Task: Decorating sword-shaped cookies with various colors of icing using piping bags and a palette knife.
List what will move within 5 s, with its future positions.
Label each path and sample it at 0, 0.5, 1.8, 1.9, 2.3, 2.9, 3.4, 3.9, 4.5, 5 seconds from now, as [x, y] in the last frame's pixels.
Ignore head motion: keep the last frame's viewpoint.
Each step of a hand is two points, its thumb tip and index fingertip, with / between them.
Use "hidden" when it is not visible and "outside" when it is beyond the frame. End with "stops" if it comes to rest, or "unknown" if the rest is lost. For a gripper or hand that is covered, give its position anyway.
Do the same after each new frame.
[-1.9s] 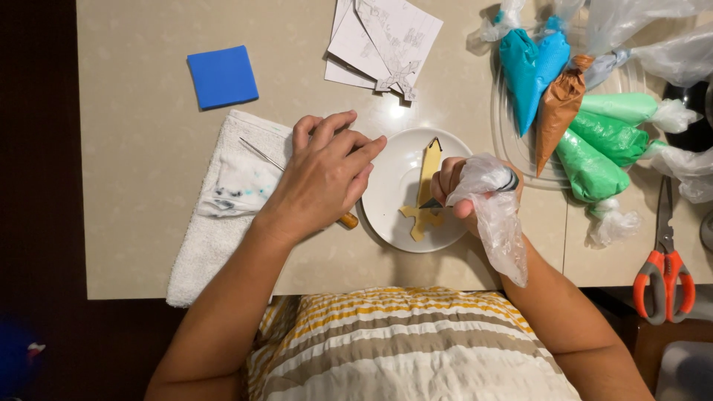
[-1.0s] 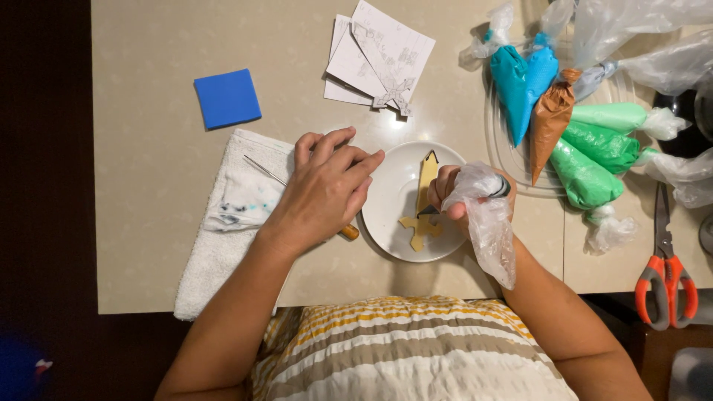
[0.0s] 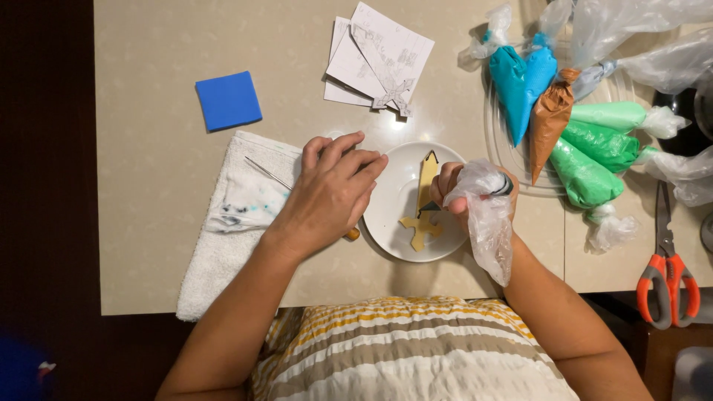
black icing piping bag: [478, 200] [477, 199] [481, 192] [481, 192] [501, 175] [484, 182] [480, 180] [486, 178] [483, 174] [485, 171]
right hand: [463, 243]/[464, 237] [467, 224]/[468, 219] [457, 190]/[467, 189] [460, 188]/[470, 190] [494, 185]/[484, 188] [463, 186]/[463, 184] [467, 179]/[465, 184] [470, 177]/[473, 183] [477, 171]/[468, 175] [473, 171]/[468, 170]

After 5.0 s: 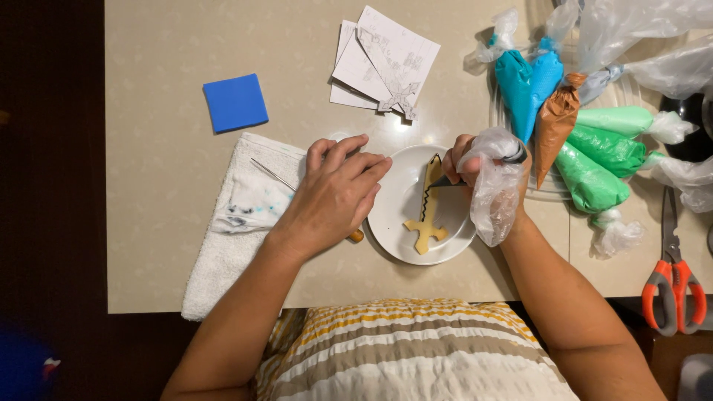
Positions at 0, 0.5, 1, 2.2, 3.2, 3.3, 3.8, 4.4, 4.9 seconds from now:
black icing piping bag: [492, 170] [492, 167] [491, 164] [498, 153] [499, 150] [499, 150] [666, 184] [583, 154] [525, 147]
small white plate with sword cookie: [423, 205] [423, 205] [423, 205] [423, 205] [423, 205] [423, 205] [432, 204] [447, 211] [443, 209]
left hand: [374, 189]/[386, 164] [374, 189]/[387, 164] [374, 190]/[386, 165] [374, 190]/[386, 166] [375, 190]/[387, 166] [375, 191]/[387, 166] [376, 191]/[387, 170] [383, 217]/[388, 210] [383, 224]/[388, 208]
right hand: [480, 170]/[474, 170] [484, 158]/[474, 162] [475, 153]/[474, 161] [529, 125]/[490, 157] [538, 121]/[487, 154] [539, 120]/[490, 150] outside/[673, 210] [614, 133]/[568, 162] [525, 134]/[519, 128]

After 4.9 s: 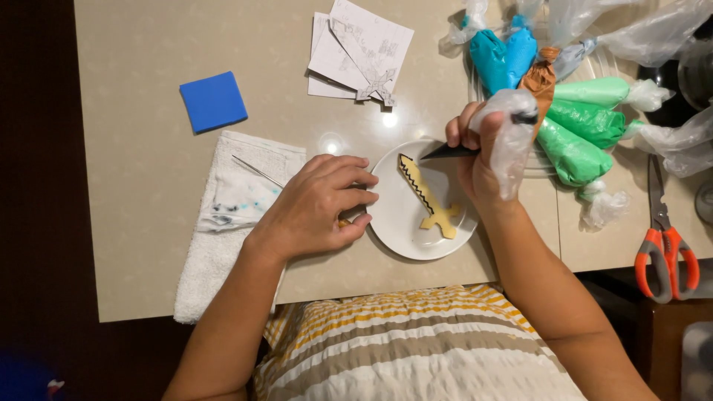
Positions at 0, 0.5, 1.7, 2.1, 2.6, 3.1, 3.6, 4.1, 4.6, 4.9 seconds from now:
black icing piping bag: [501, 131] [502, 132] [564, 133] [478, 159] [453, 180] [450, 181] [448, 178] [450, 176] stops
small white plate with sword cookie: [423, 199] [424, 198] [420, 165] [412, 165] stops
left hand: [365, 218]/[369, 202] [366, 219]/[372, 201] [365, 192]/[379, 174] [365, 206]/[364, 186] stops
right hand: [500, 119]/[495, 113] [499, 123]/[491, 122] [588, 126]/[541, 147] [465, 170]/[455, 165] [443, 181]/[439, 177] [444, 175]/[440, 178] [444, 165]/[438, 174] [431, 168]/[437, 168] [434, 166]/[441, 168] [441, 158]/[441, 166]

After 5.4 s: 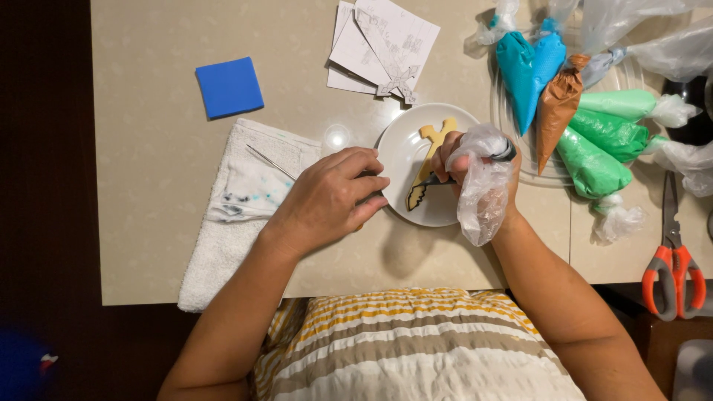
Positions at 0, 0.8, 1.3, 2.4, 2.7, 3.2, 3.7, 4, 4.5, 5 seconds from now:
black icing piping bag: [480, 169] [484, 163] [485, 157] [491, 148] [497, 146] [493, 140] [497, 136] [494, 133] [500, 129] [501, 125]
right hand: [480, 151]/[467, 163] [461, 150]/[470, 155] [470, 144]/[468, 149] [473, 132]/[475, 139] [481, 132]/[480, 136] [484, 123]/[480, 127] [488, 119]/[484, 122] [486, 113]/[486, 116] [496, 109]/[493, 111] [501, 105]/[501, 107]

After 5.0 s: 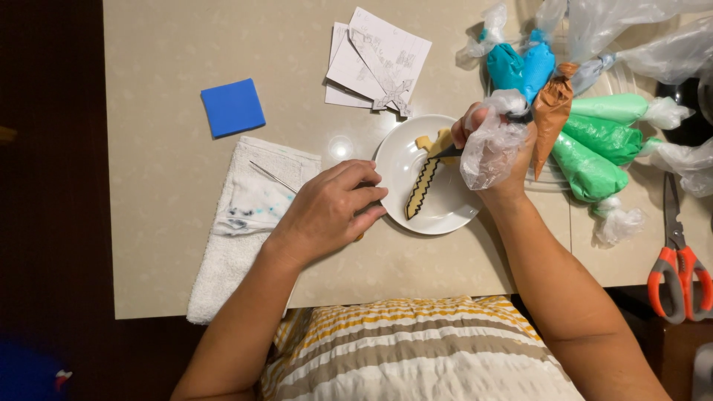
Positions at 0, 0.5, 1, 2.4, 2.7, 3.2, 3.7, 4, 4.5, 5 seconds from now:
black icing piping bag: [491, 133] [488, 130] [506, 131] [492, 124] [490, 125] [487, 127] [489, 126] [490, 127] [494, 122] [496, 117]
right hand: [491, 113]/[491, 115] [485, 113]/[489, 118] [515, 103]/[508, 115] [478, 113]/[488, 129] [474, 113]/[483, 128] [465, 112]/[473, 121] [476, 111]/[479, 118] [478, 114]/[478, 120] [487, 107]/[482, 113] [491, 105]/[486, 107]

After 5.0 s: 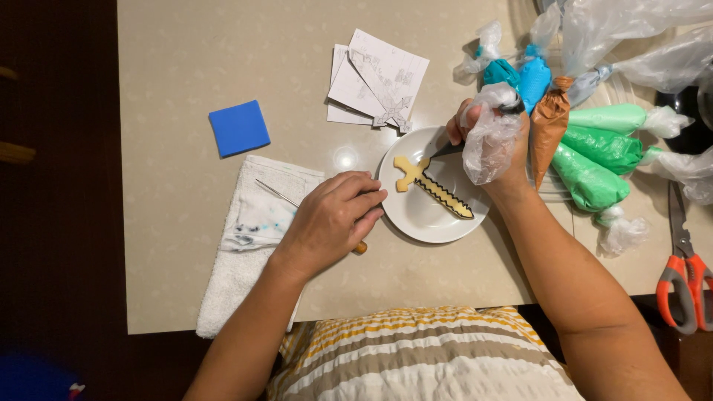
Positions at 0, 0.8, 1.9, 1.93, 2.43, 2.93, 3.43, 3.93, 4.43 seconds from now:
black icing piping bag: [490, 127] [484, 128] [474, 139] [474, 139] [481, 133] [505, 128] [673, 238] [641, 202] [601, 158]
small white plate with sword cookie: [435, 185] [435, 185] [435, 185] [435, 185] [435, 185] [435, 185] [438, 186] [424, 161] [434, 157]
left hand: [379, 215]/[382, 196] [379, 214]/[382, 195] [380, 214]/[382, 196] [380, 214]/[382, 196] [380, 214]/[383, 195] [380, 216]/[384, 197] [388, 221]/[386, 204] [411, 246]/[421, 238] [385, 201]/[392, 184]
right hand: [485, 116]/[480, 117] [478, 112]/[473, 117] [454, 125]/[465, 133] [453, 125]/[465, 133] [475, 115]/[471, 120] [498, 98]/[492, 111] outside [674, 201]/[607, 218] [623, 145]/[575, 177]

